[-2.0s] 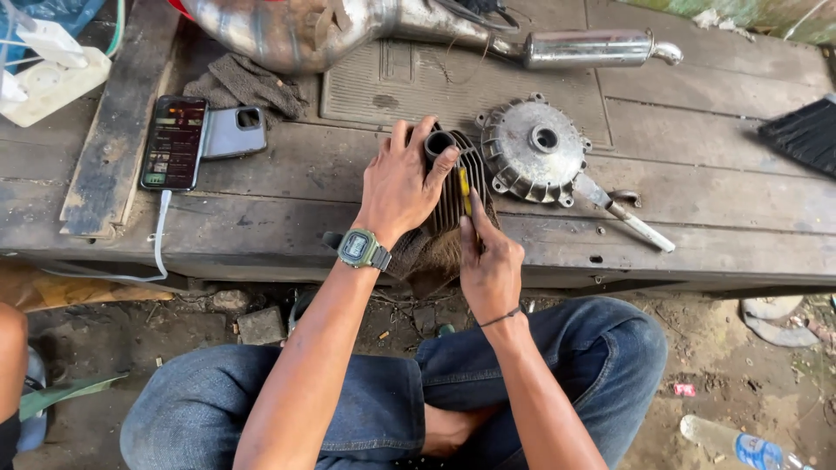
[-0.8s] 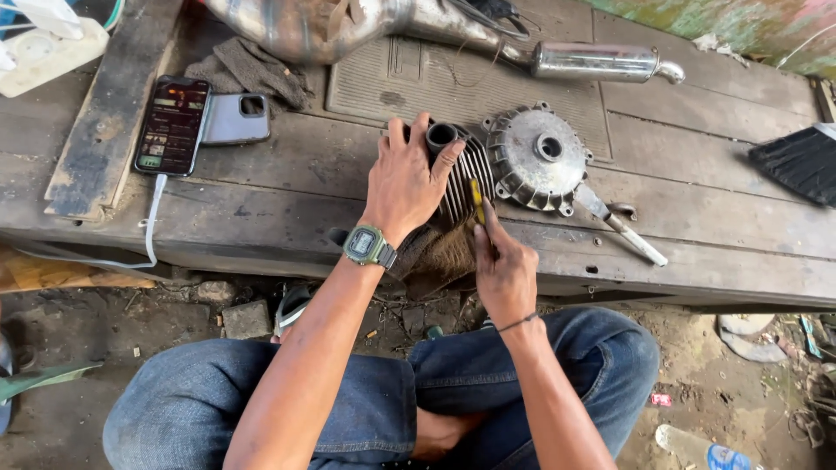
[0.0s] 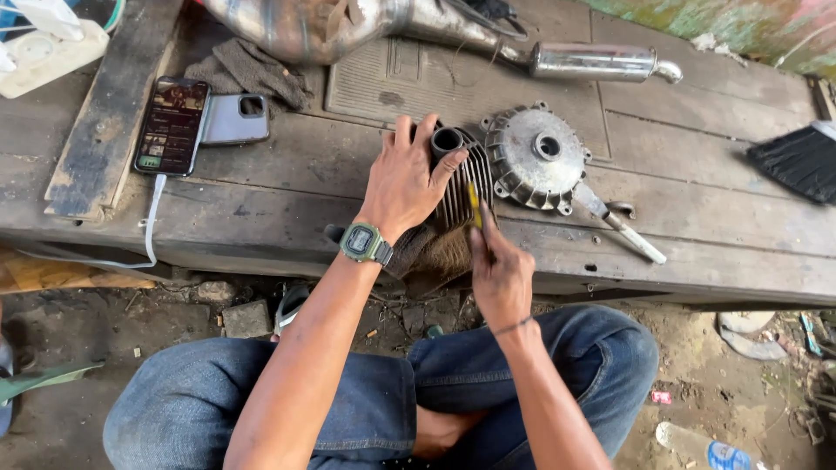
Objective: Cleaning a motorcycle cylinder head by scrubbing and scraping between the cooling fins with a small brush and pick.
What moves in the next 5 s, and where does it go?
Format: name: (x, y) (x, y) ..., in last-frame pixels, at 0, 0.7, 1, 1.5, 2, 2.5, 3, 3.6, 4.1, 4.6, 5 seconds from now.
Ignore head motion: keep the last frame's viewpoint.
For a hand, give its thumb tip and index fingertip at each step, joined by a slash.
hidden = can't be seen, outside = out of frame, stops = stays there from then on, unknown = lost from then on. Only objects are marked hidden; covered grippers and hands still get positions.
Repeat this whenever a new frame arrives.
small yellow brush: (475, 211) (474, 230) (474, 198) (473, 222) (475, 218) (478, 204) (473, 188) (472, 227) (470, 223) (471, 229) (471, 233)
left hand: (464, 152)/(435, 121) (458, 148)/(432, 120) (467, 155)/(439, 124) (459, 149)/(429, 122) (459, 147)/(432, 121) (466, 152)/(433, 121) (466, 149)/(430, 123) (451, 138)/(421, 120) (457, 146)/(428, 121) (453, 146)/(431, 121) (460, 150)/(434, 123)
right hand: (473, 232)/(477, 208) (473, 247)/(479, 224) (474, 216)/(481, 191) (470, 243)/(476, 219) (475, 237)/(477, 211) (478, 225)/(479, 201) (472, 210)/(474, 185) (474, 249)/(477, 222) (470, 245)/(474, 220) (474, 252)/(469, 225) (469, 252)/(472, 226)

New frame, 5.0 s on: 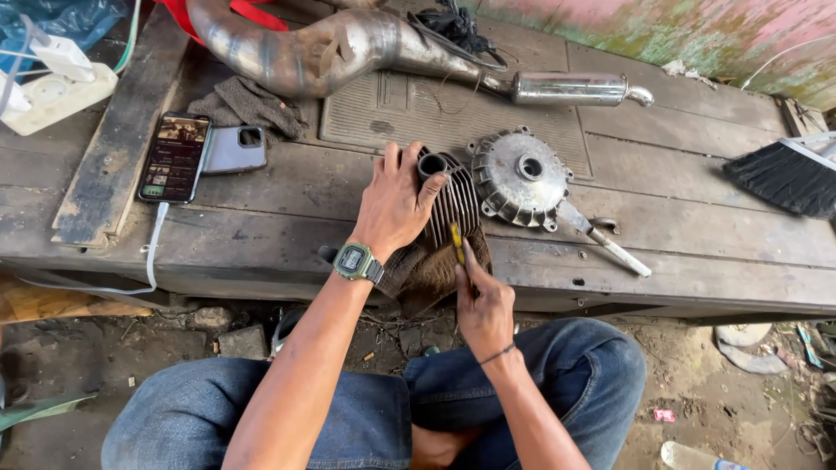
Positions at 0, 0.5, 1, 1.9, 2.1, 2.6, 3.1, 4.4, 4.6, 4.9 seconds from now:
small yellow brush: (460, 251) (461, 230) (458, 227) (461, 250) (460, 229) (459, 227) (458, 217) (452, 220) (456, 243) (452, 226)
right hand: (459, 269)/(461, 244) (464, 250)/(466, 223) (458, 248)/(462, 222) (459, 266)/(463, 239) (459, 247)/(462, 221) (459, 247)/(464, 222) (458, 240)/(459, 218) (455, 239)/(457, 216) (459, 264)/(461, 241) (454, 246)/(457, 221)

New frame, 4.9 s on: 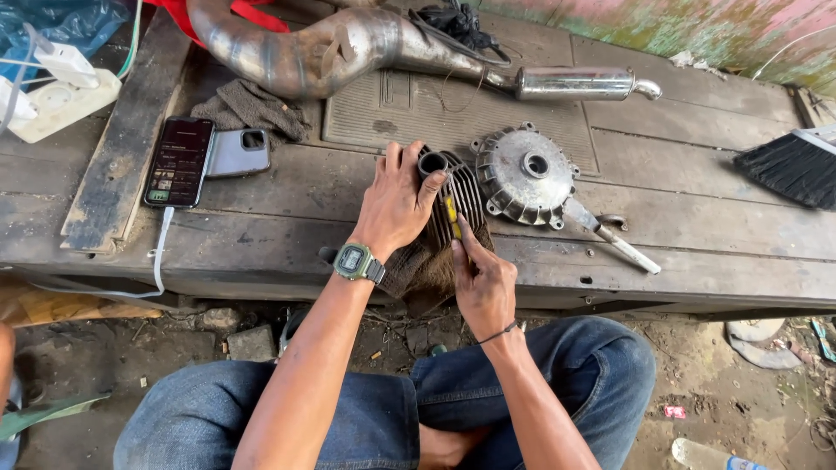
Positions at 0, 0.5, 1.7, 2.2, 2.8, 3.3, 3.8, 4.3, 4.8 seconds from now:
dark finned engine cylinder: (441, 202) (441, 203) (435, 197) (417, 178) (425, 184) (433, 205) (422, 210) (407, 214) (392, 217)
small yellow brush: (456, 226) (457, 242) (553, 270) (541, 272) (528, 272) (523, 273) (522, 272) (500, 269) (492, 226)
left hand: (442, 170)/(423, 148) (442, 171)/(425, 148) (427, 174)/(413, 140) (398, 146)/(362, 146) (407, 156)/(369, 147) (431, 214)/(387, 160) (409, 251)/(389, 182) (397, 258)/(365, 184) (367, 269)/(348, 208)
right hand: (458, 246)/(461, 221) (456, 263)/(458, 237) (555, 281)/(542, 259) (539, 281)/(531, 263) (524, 282)/(519, 263) (520, 287)/(513, 267) (519, 285)/(510, 267) (508, 288)/(492, 279) (506, 233)/(491, 230)

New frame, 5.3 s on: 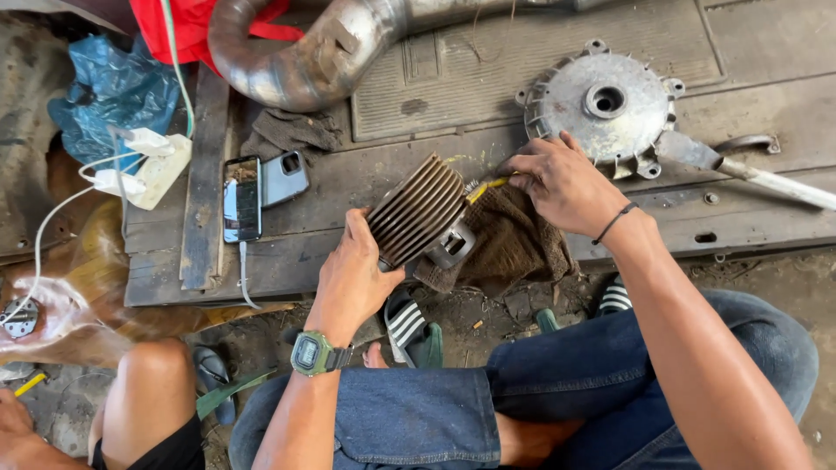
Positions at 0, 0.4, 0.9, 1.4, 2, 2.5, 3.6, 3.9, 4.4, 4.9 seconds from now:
small yellow brush: (499, 183) (488, 194) (468, 207) (489, 183) (494, 177) (467, 207) (446, 227) (476, 192) (470, 193) (462, 198)
right hand: (516, 180)/(506, 177) (502, 191)/(490, 186) (499, 207)/(478, 199) (515, 183)/(500, 189) (514, 176)/(513, 178) (503, 206)/(485, 210) (484, 220)/(476, 225) (495, 195)/(513, 193) (492, 194)/(505, 202) (486, 198)/(498, 199)

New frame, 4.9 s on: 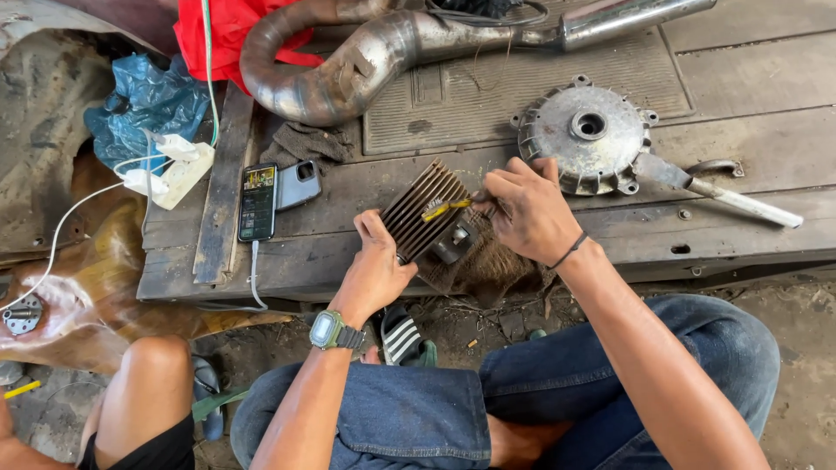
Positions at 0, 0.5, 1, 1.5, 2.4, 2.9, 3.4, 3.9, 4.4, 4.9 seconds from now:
small yellow brush: (460, 204) (460, 200) (417, 204) (442, 178) (443, 177) (429, 186) (477, 152) (433, 175) (444, 166) (447, 166)
left hand: (413, 266)/(385, 222) (413, 265)/(385, 220) (414, 257)/(385, 212) (414, 262)/(386, 214) (413, 259)/(388, 211) (413, 259)/(388, 209) (413, 259)/(387, 208) (410, 264)/(385, 216) (411, 263)/(386, 210) (418, 257)/(392, 205)
right hand: (482, 205)/(492, 205) (480, 195)/(492, 204) (437, 200)/(442, 203) (462, 181)/(476, 180) (465, 179)/(476, 174) (444, 188)/(460, 186) (496, 156)/(504, 144) (453, 171)/(462, 162) (465, 155)/(472, 154) (473, 160)/(477, 153)

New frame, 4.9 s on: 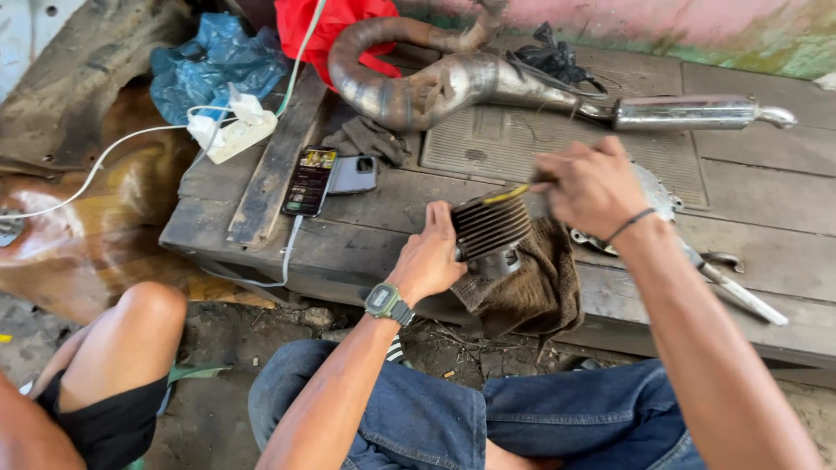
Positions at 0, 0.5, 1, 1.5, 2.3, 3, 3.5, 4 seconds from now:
small yellow brush: (516, 192) (499, 203) (475, 208) (491, 207) (498, 234) (545, 228) (570, 227) (580, 238)
left hand: (463, 267)/(450, 213) (460, 268)/(447, 217) (458, 266)/(445, 217) (460, 269)/(448, 218) (456, 273)/(449, 220) (453, 274)/(445, 224) (489, 262)/(452, 210) (482, 263)/(452, 209)
right hand: (542, 193)/(547, 188) (522, 204)/(523, 199) (494, 201)/(497, 203) (513, 205)/(503, 201) (515, 237)/(520, 240) (557, 240)/(569, 241) (582, 239)/(578, 231) (599, 252)/(589, 241)

